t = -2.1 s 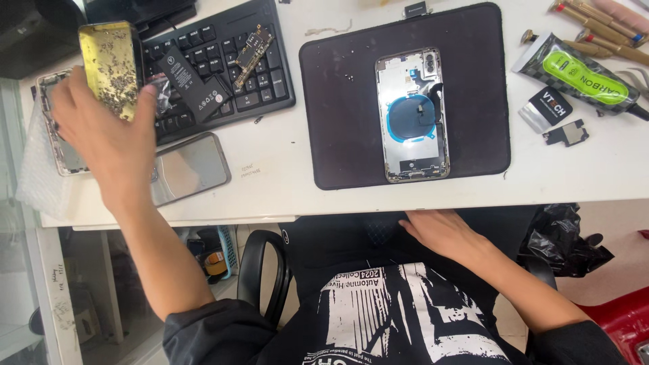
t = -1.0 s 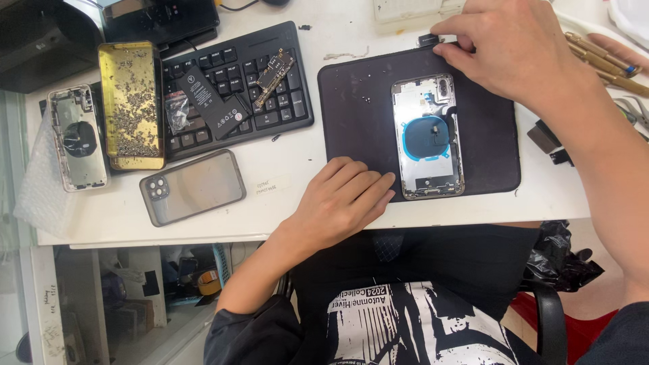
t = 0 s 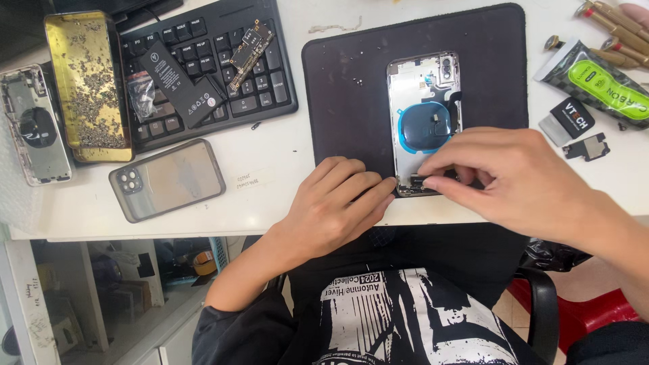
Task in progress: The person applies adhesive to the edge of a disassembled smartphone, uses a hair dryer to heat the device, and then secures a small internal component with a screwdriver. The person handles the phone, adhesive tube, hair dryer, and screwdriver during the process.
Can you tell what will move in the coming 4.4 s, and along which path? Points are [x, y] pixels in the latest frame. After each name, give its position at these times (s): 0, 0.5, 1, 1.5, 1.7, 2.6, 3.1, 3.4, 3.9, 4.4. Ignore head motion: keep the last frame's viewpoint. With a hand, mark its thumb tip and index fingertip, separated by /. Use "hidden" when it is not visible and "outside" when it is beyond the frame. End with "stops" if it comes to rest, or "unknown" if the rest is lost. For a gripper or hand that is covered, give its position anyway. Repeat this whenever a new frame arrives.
left hand: [387, 200]/[391, 181] [386, 204]/[393, 188] [385, 207]/[399, 192] [393, 214]/[399, 196] [395, 212]/[400, 194] [397, 209]/[403, 178] [397, 211]/[405, 179] [397, 211]/[405, 180] [387, 208]/[402, 181] [381, 210]/[394, 191]
right hand: [429, 187]/[424, 168] [421, 188]/[421, 176] [424, 182]/[421, 170] [439, 179]/[425, 167] [442, 181]/[431, 171] [443, 194]/[434, 180] [441, 195]/[431, 182] [433, 197]/[430, 184] [432, 194]/[436, 189] [424, 188]/[421, 178]

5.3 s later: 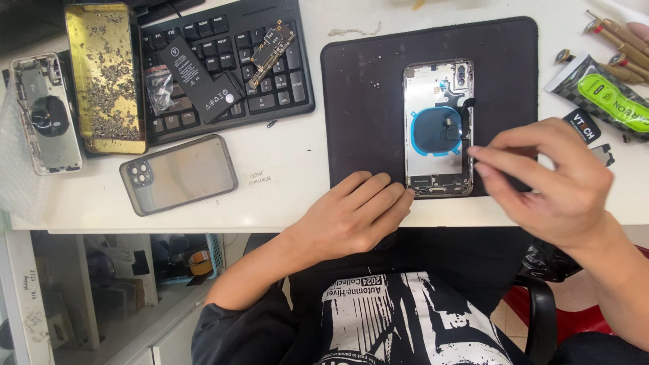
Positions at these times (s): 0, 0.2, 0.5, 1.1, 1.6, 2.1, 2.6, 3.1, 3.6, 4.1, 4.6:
tiny metal bracket: hidden outside outside outside outside [361, 88] [426, 198] [418, 200] [420, 201] [423, 201] [430, 203]
left hand: [396, 208]/[406, 190] [396, 206]/[405, 188] [401, 204]/[406, 186] [391, 206]/[387, 191] [365, 195]/[361, 183] [364, 196]/[364, 185] [402, 214]/[406, 196] [405, 219]/[406, 199] [395, 213]/[410, 193] [393, 215]/[411, 193] [400, 218]/[418, 198]
right hand: [485, 163]/[482, 151] [594, 134]/[590, 116] outside [594, 81]/[594, 62] outside [393, 66]/[398, 53] [446, 214]/[435, 199] [444, 219]/[429, 200] [439, 212]/[431, 200] [443, 215]/[435, 200] [442, 213]/[439, 201]

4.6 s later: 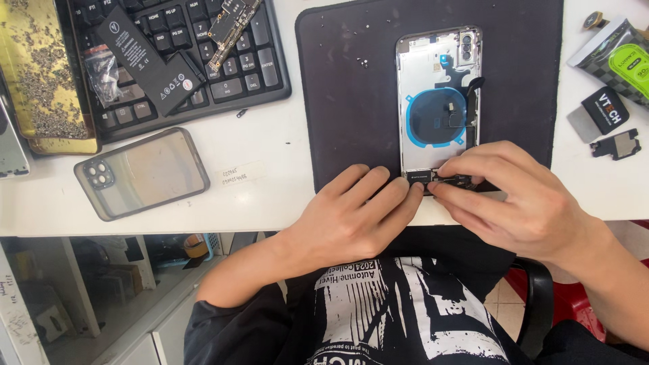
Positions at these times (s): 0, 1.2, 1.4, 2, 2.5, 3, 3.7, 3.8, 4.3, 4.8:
left hand: [394, 207]/[414, 184] [402, 209]/[413, 184] [401, 202]/[413, 186] [404, 216]/[413, 189] [401, 209]/[412, 186] [402, 218]/[411, 187] [403, 201]/[417, 181] [402, 197]/[417, 182] [399, 197]/[414, 182] [391, 223]/[410, 183]
right hand: [442, 197]/[437, 185] [435, 194]/[435, 173] [434, 194]/[432, 176] [440, 199]/[424, 186] [439, 198]/[426, 185] [438, 201]/[432, 185] [423, 181]/[414, 167] [423, 181]/[414, 168] [430, 179]/[421, 163] outside

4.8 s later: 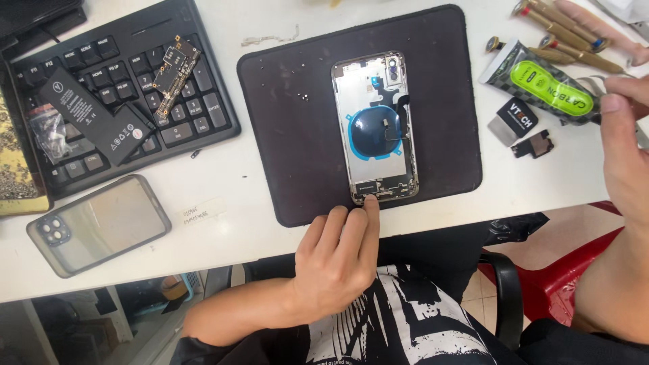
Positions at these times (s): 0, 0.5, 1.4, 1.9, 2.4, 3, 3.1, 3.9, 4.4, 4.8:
gold screwdriver with blue band: [568, 22] [568, 22] [432, 21] [354, 21] [331, 49] [330, 61] [329, 62] [340, 139] [344, 141] [413, 96]
left hand: [358, 235]/[367, 195] [353, 233]/[367, 201] [328, 201]/[318, 190] [333, 206]/[322, 193] [340, 210]/[327, 193] [341, 207]/[329, 193] [339, 206]/[328, 192] [303, 178]/[287, 172] [300, 177]/[291, 170] [297, 151]/[284, 128]
right hand: [592, 114]/[593, 99] [596, 88]/[602, 64] [565, 11]/[549, 6] [356, 17]/outside [324, 64]/outside [320, 76]/[313, 10] [318, 77]/[312, 10] [329, 157]/[313, 87] [336, 153]/[317, 84] [388, 119]/[409, 44]

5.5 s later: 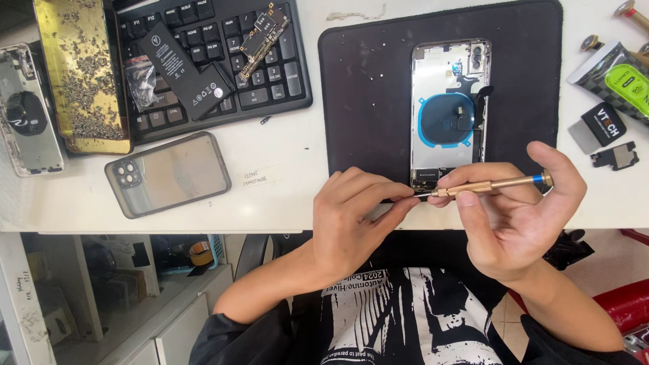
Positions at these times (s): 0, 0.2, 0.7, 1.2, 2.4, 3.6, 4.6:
gold screwdriver with blue band: [483, 187] [481, 186] [490, 194] [478, 202] [466, 195] [447, 197] [452, 206]
left hand: [413, 202]/[407, 191] [411, 203]/[407, 194] [413, 204]/[408, 188] [412, 213]/[427, 189] [414, 205]/[427, 188] [418, 211]/[423, 193] [426, 218]/[421, 205]
right hand: [464, 190]/[529, 142] [461, 190]/[522, 144] [469, 200]/[539, 157] [454, 207]/[502, 180] [449, 203]/[479, 164] [449, 212]/[449, 190] [453, 228]/[441, 207]

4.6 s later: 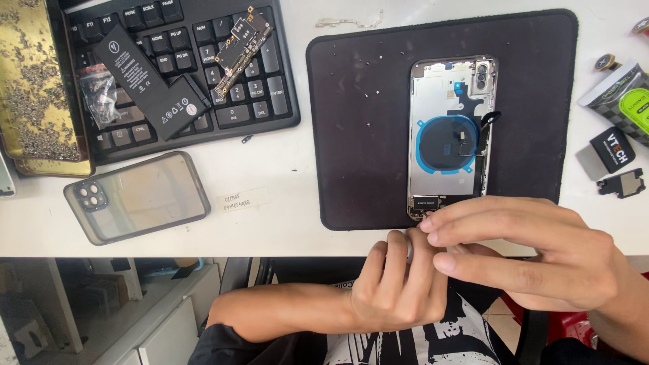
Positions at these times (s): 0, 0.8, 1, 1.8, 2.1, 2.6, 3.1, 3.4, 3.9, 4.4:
gold screwdriver with blue band: [452, 246] [438, 229] [441, 233] [444, 228] [442, 236] [473, 236] [453, 100] [433, 98] [440, 104] [479, 211]
left hand: [423, 245]/[417, 230] [424, 244]/[417, 229] [423, 245]/[417, 229] [411, 245]/[414, 227] [412, 246]/[414, 226] [407, 244]/[417, 215] [408, 241]/[425, 215] [413, 233]/[412, 219] [409, 224]/[410, 210] [404, 209]/[397, 190]
right hand: [454, 269]/[441, 248] [441, 254]/[431, 241] [445, 253]/[435, 238] [436, 258]/[432, 235] [434, 257]/[419, 249] [467, 236]/[471, 221] [448, 102]/[486, 49] [429, 97]/[459, 47] [436, 104]/[469, 52] [475, 209]/[530, 174]

